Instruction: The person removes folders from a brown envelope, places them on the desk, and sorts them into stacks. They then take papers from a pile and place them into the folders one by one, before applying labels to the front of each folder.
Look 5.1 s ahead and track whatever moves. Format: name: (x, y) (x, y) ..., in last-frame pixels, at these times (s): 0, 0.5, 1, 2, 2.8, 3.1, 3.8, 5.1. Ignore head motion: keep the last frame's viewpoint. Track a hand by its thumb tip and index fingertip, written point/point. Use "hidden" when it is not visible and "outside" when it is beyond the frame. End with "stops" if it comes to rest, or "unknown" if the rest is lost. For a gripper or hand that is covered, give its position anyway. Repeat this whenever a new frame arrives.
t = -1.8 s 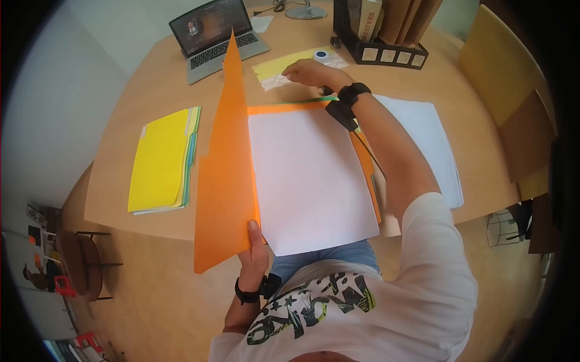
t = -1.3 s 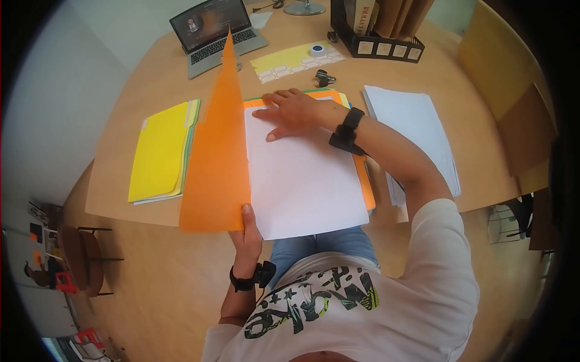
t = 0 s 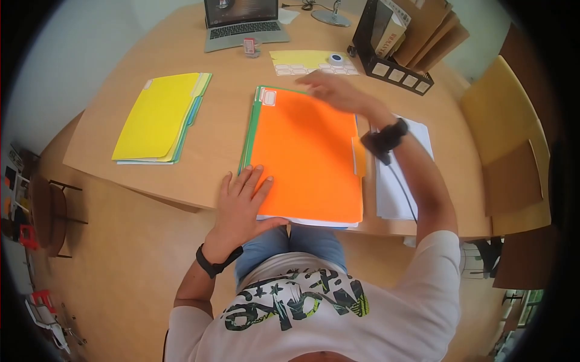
orange folder: (306, 156) (307, 158) (311, 163) (324, 157) (289, 152) (282, 150) (263, 145) (253, 140)
white paper sheet: (313, 223) (313, 223) (313, 223) (341, 195) (325, 172) (323, 172) (324, 169) (319, 162)
left hand: (283, 224)/(269, 180) (285, 226)/(274, 183) (285, 229)/(276, 189) (281, 196)/(277, 190) (258, 199)/(258, 194) (253, 198)/(256, 192) (227, 199)/(236, 199) (212, 196)/(225, 203)
right hand: (313, 96)/(300, 80) (269, 129)/(265, 104) (343, 154)/(355, 155) (372, 208)/(370, 209) (361, 186)/(362, 192) (358, 188)/(359, 194) (362, 191)/(364, 197) (355, 191)/(360, 195)

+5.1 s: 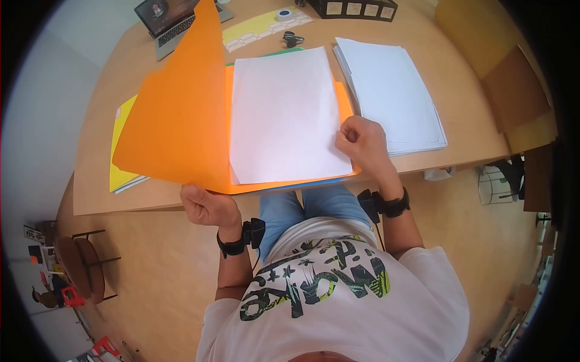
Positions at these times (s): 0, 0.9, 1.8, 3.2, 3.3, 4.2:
orange folder: (208, 122) (291, 121) (293, 140) (129, 145) (130, 146) (114, 135)
green folder: (281, 52) (281, 52) (281, 52) (281, 52) (281, 52) (283, 110)
left hand: (186, 190)/(205, 192) (276, 192)/(271, 171) (272, 244)/(265, 216) (120, 181)/(101, 190) (120, 182)/(101, 190) (283, 179)/(266, 146)
right hand: (340, 136)/(347, 139) (359, 133)/(356, 124) (379, 156)/(383, 124) (330, 153)/(326, 144) (329, 154)/(325, 144) (347, 144)/(342, 138)

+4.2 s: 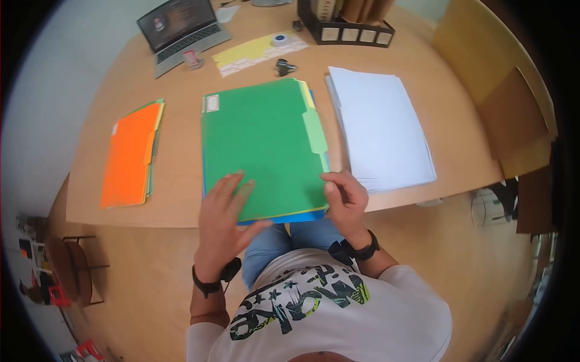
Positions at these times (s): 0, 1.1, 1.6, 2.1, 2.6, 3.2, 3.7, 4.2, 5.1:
green folder: (263, 149) (271, 146) (210, 153) (176, 155) (174, 162) (183, 152) (191, 154) (178, 157) (183, 153)
white paper sheet: (381, 129) (385, 126) (381, 112) (257, 136) (263, 147) (259, 150) stops
black binder clip: (285, 67) (285, 67) (285, 67) (285, 67) (285, 67) (285, 67) (285, 67) (287, 56) (234, 80)
left hand: (261, 216)/(245, 184) (250, 205)/(253, 177) (192, 201)/(201, 193) (190, 201)/(194, 188) (192, 202)/(196, 189) (205, 194)/(207, 188) (202, 195)/(204, 183) (201, 198)/(202, 185) (197, 200)/(194, 186)
right hand: (326, 184)/(322, 177) (369, 170)/(375, 157) (391, 164)/(387, 143) (232, 205)/(227, 178) (227, 211)/(229, 182) (288, 228)/(289, 175) (303, 71)/(304, 58) (287, 64)/(291, 62) (239, 76)/(241, 77)

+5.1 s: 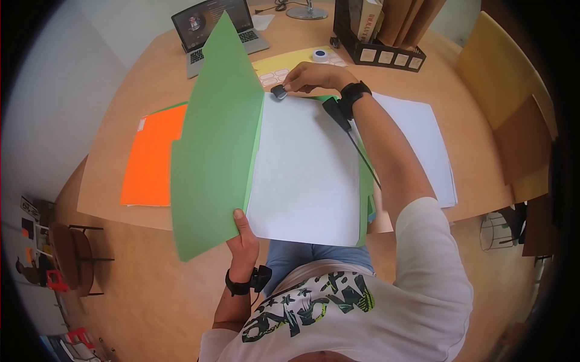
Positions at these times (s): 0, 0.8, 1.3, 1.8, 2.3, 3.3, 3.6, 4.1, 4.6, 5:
green folder: (237, 163) (239, 160) (235, 156) (257, 159) (306, 166) (307, 170) (312, 203) (306, 211) (176, 161) (155, 159)
black binder clip: (279, 91) (344, 84) hidden hidden hidden (346, 87) stops
left hand: (237, 212)/(232, 196) (237, 212)/(232, 198) (238, 213)/(234, 198) (252, 208)/(242, 186) (280, 224)/(267, 198) (265, 229)/(265, 203) (268, 264)/(267, 239) (287, 287)/(279, 263) (180, 237)/(172, 226) (140, 187)/(140, 184)
right hand: (285, 88)/(285, 89) (352, 78)/(347, 72) (307, 82)/(301, 76) (306, 85)/(308, 79) (311, 74)/(297, 64) (316, 119)/(319, 108) (387, 250)/(383, 255) (361, 263)/(349, 245) (360, 244)/(357, 223) (366, 222)/(362, 213)

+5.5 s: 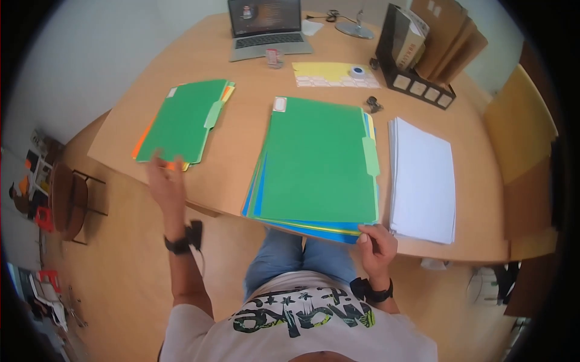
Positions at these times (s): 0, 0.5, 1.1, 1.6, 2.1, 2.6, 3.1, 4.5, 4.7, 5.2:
green folder: (319, 161) (319, 161) (319, 161) (319, 166) (313, 161) (250, 145) (253, 145) (329, 175) (330, 172) (280, 142)
white paper sheet: (424, 181) (424, 181) (424, 177) (423, 178) (424, 179) (344, 152) (327, 162) hidden hidden (334, 173)
black binder clip: (372, 104) (372, 104) (372, 104) (372, 104) (372, 104) (372, 104) (372, 104) (373, 101) (375, 99) (343, 86)
left hand: (182, 162)/(163, 152) (310, 226)/(309, 194) (315, 226)/(313, 192) (307, 223)/(305, 202) (295, 206)/(301, 191) (226, 199)/(230, 183) (259, 193)/(261, 182) (281, 215)/(291, 192) (283, 211)/(286, 188) (259, 215)/(255, 191)
right hand: (361, 234)/(360, 226) (404, 226)/(419, 207) (399, 233)/(414, 211) (404, 230)/(414, 213) (424, 217)/(424, 213) (323, 211)/(317, 193) (293, 216)/(293, 194) (370, 114)/(368, 94) (371, 113)/(372, 99) (342, 93)/(339, 90)

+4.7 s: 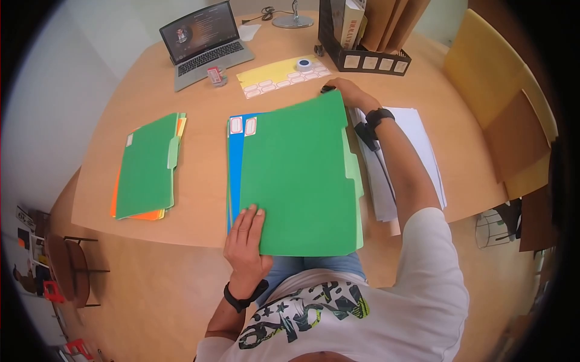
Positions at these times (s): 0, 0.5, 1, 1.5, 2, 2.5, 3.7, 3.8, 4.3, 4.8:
green folder: (300, 179) (244, 164) (233, 178) (240, 178) (294, 174) (294, 177) stops
black binder clip: (327, 89) (289, 89) (268, 103) (313, 84) hidden hidden hidden hidden (318, 91) (318, 91)
yellow sheet of labels: (281, 76) (281, 76) (281, 76) (281, 76) (281, 76) (281, 76) (268, 85) stops
left hand: (264, 234)/(259, 211) (243, 244)/(233, 221) (238, 243)/(225, 221) (248, 237)/(232, 217) (267, 233)/(261, 210) (281, 240)/(269, 213) unknown
right hand: (328, 103)/(325, 89) (290, 95)/(287, 93) (265, 108)/(262, 108) (314, 92)/(315, 81) (325, 91)/(324, 85) (289, 91)/(281, 85) (280, 88)/(286, 87) (266, 91)/(270, 91) (245, 151)/(240, 129) (243, 151)/(243, 131)

